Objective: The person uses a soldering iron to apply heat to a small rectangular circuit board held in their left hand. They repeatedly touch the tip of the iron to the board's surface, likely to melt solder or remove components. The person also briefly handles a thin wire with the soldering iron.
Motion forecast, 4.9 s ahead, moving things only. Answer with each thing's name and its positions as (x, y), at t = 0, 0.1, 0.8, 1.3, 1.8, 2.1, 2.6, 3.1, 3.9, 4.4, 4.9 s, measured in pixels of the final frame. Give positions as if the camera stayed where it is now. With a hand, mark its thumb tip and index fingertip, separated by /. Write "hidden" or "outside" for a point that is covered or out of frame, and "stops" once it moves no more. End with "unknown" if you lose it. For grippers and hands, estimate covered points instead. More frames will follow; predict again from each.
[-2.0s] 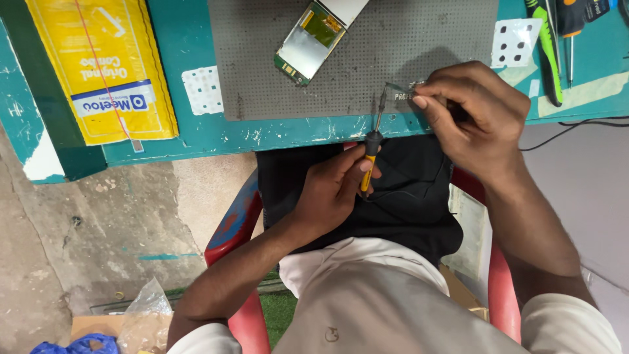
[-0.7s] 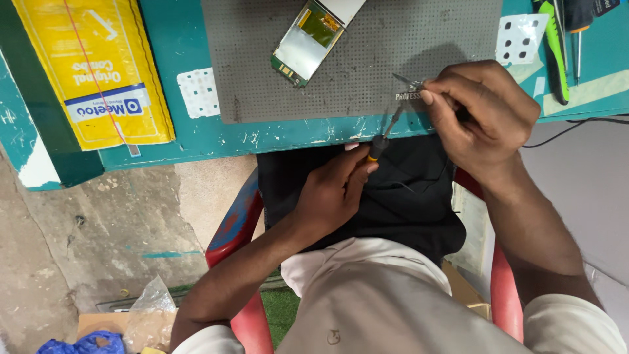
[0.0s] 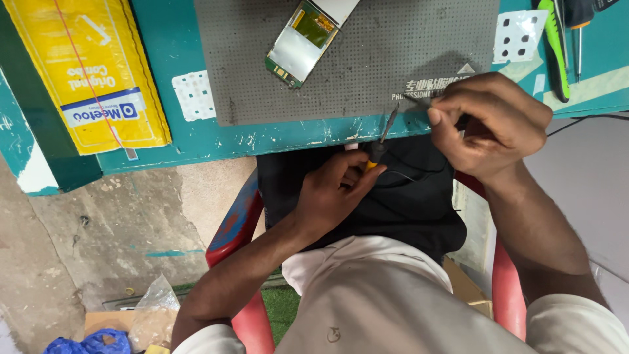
yellow-handled soldering iron: (376, 150) (377, 151) (379, 152) (378, 152) (377, 151) (376, 151) (375, 151) (374, 152) (380, 158) (385, 171) (384, 171)
thin metal scalpel blade: (423, 102) (424, 101) (420, 105) (421, 104) (411, 109) (411, 111) (415, 113) (415, 113) (426, 88) (413, 118) (408, 122)
left hand: (379, 174)/(365, 159) (379, 173)/(364, 157) (382, 172)/(364, 160) (378, 174)/(367, 156) (374, 173)/(365, 159) (374, 171)/(365, 155) (371, 169)/(364, 157) (371, 169)/(364, 156) (378, 180)/(372, 167) (387, 192)/(380, 177) (387, 192)/(383, 177)
right hand: (432, 103)/(443, 96) (432, 100)/(443, 93) (430, 103)/(441, 97) (432, 96)/(440, 91) (427, 107)/(434, 100) (428, 108)/(434, 102) (429, 106)/(435, 100) (430, 104)/(435, 100) (440, 94)/(448, 83) (426, 114)/(434, 105) (421, 120)/(426, 111)

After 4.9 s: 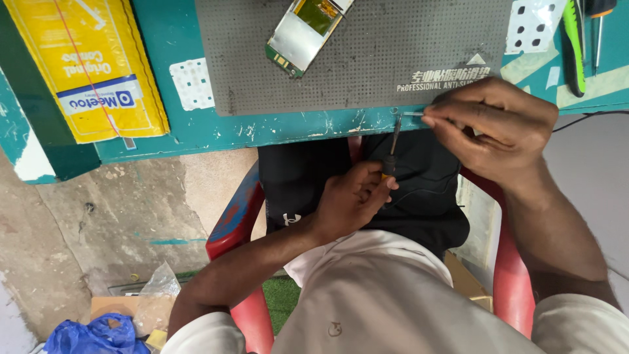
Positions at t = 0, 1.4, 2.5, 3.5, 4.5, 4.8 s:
thin metal scalpel blade: (415, 114) (411, 102) (407, 110) (414, 112) (417, 114) (416, 125)
left hand: (391, 187)/(388, 170) (384, 179)/(397, 168) (381, 175)/(397, 166) (393, 180)/(382, 168) (400, 178)/(384, 173) (400, 181)/(383, 171)

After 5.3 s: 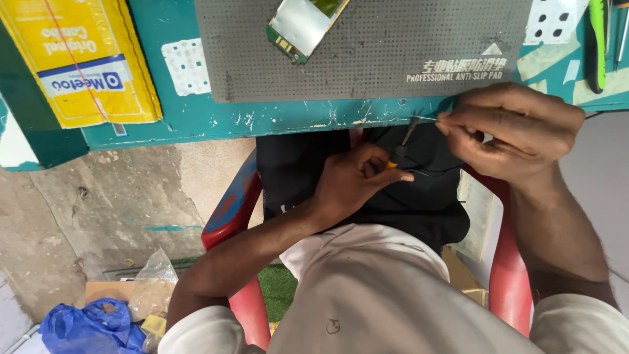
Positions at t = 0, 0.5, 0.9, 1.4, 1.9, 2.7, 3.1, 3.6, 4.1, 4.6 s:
thin metal scalpel blade: (429, 119) (430, 120) (437, 102) (433, 99) (431, 97) (424, 100) (422, 115) (424, 114) (424, 103) (417, 102)
left hand: (406, 179)/(387, 164) (407, 181)/(387, 166) (405, 178)/(387, 164) (389, 164)/(397, 155) (389, 164)/(402, 152) (388, 159)/(400, 154) (385, 156)/(399, 152) (385, 159)/(400, 160) (383, 157)/(401, 169) (382, 158)/(398, 175)
right hand: (450, 103)/(453, 102) (448, 105)/(456, 105) (450, 102)/(455, 101) (447, 97)/(453, 96) (440, 99)/(450, 95) (434, 102)/(445, 100) (437, 107)/(445, 103) (438, 100)/(444, 97) (438, 95)/(442, 92) (431, 92)/(433, 92)

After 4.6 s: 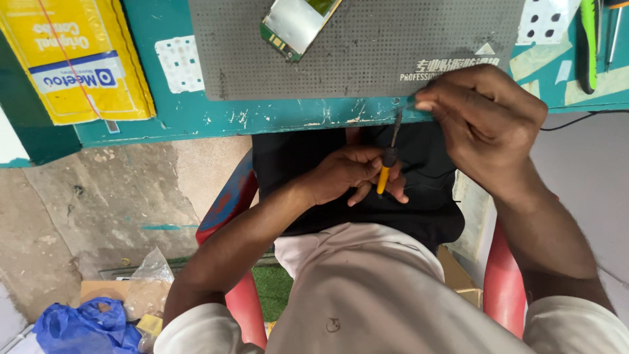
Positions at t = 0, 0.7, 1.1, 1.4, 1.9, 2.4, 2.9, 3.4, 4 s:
thin metal scalpel blade: (411, 101) (408, 107) (413, 96) (440, 62) (456, 59) (447, 129) (458, 106) (538, 9) (538, 14)
left hand: (377, 158)/(394, 175) (378, 161)/(389, 180) (380, 164)/(388, 180) (377, 159)/(392, 175) (382, 166)/(395, 173) (381, 168)/(397, 173) (381, 169)/(394, 175) (376, 173)/(389, 171) (379, 178)/(385, 163)
right hand: (425, 92)/(426, 91) (422, 95)/(425, 92) (430, 90)/(431, 88) (461, 72)/(466, 63) (477, 62)/(487, 53) (452, 133)/(472, 141) (476, 125)/(487, 138) (556, 52)/(555, 43) (391, 172)/(378, 168)

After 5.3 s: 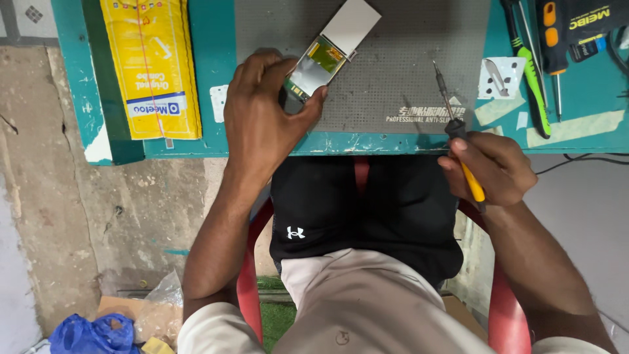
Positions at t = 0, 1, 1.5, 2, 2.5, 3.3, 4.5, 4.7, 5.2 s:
yellow-handled soldering iron: (456, 130) (448, 128) (423, 131) (420, 142) stops
phone circuit board with white display panel: (327, 56) (353, 80) (361, 84) stops
left hand: (318, 93)/(294, 63) (344, 116)/(319, 82) (351, 121)/(329, 83) (345, 115)/(329, 79) (347, 116)/(332, 81) stops
right hand: (442, 153)/(457, 143) (440, 151)/(454, 138) (419, 145)/(437, 136) (418, 148)/(430, 145) (415, 153)/(424, 149) stops

